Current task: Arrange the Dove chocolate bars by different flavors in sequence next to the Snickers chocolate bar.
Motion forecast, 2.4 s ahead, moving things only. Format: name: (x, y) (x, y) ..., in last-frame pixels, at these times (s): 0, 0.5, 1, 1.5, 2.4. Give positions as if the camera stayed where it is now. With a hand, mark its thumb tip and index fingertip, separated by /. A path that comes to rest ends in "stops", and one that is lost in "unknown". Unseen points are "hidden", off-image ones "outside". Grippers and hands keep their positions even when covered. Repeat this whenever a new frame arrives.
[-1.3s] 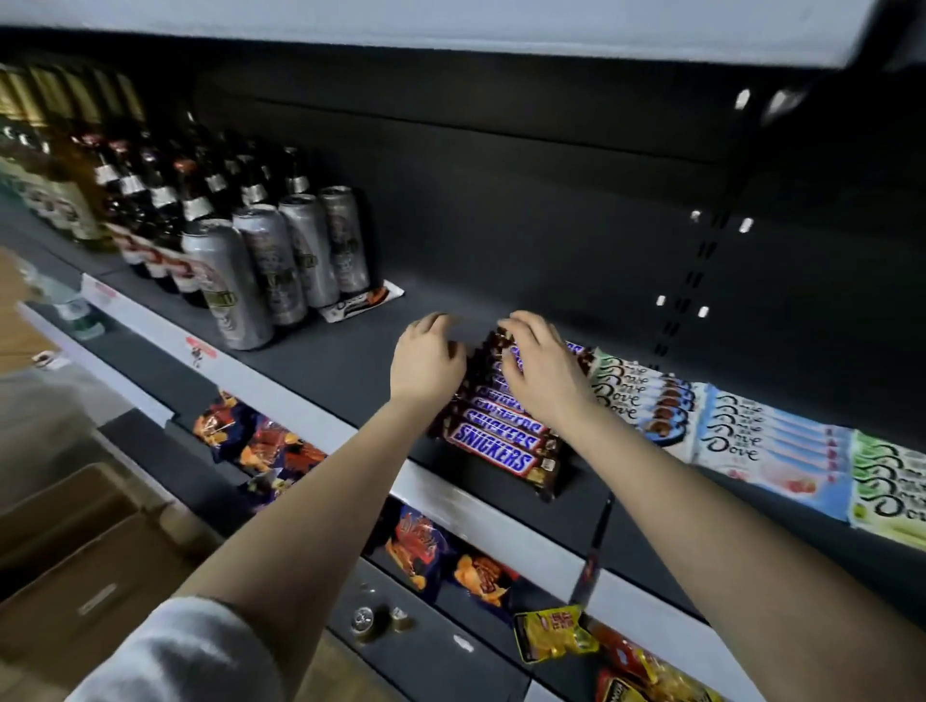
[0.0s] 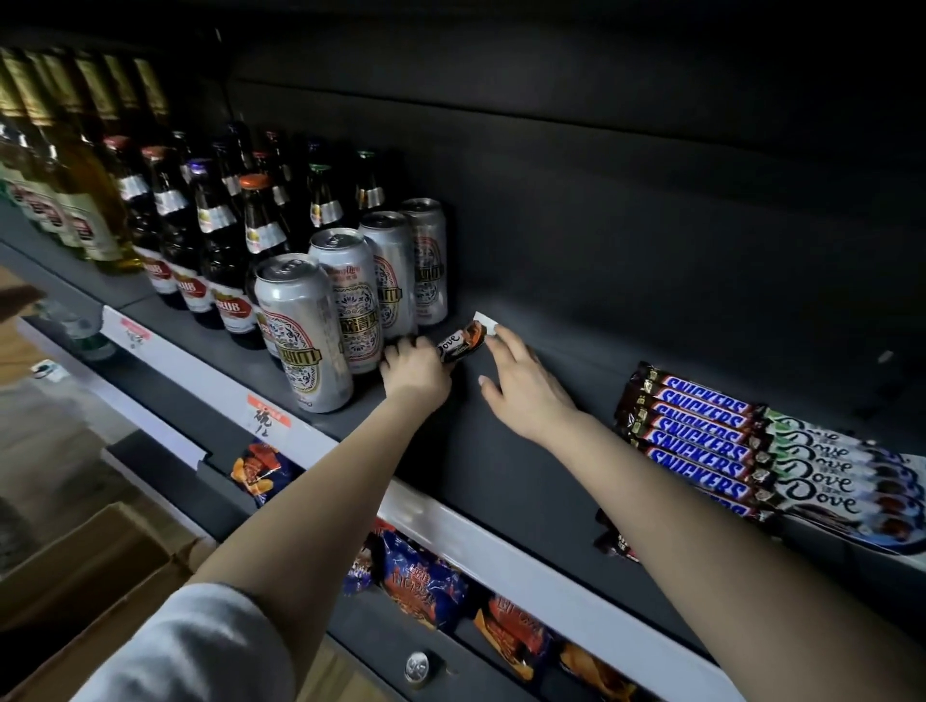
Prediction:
white and orange Dove chocolate bar: (457, 343) (444, 362) (580, 326) outside outside
left hand: (448, 363)/(421, 347) (413, 373)/(416, 315) (510, 338)/(534, 283) (925, 461)/outside outside
right hand: (481, 373)/(490, 328) (462, 383)/(468, 339) (591, 350)/(609, 293) outside outside

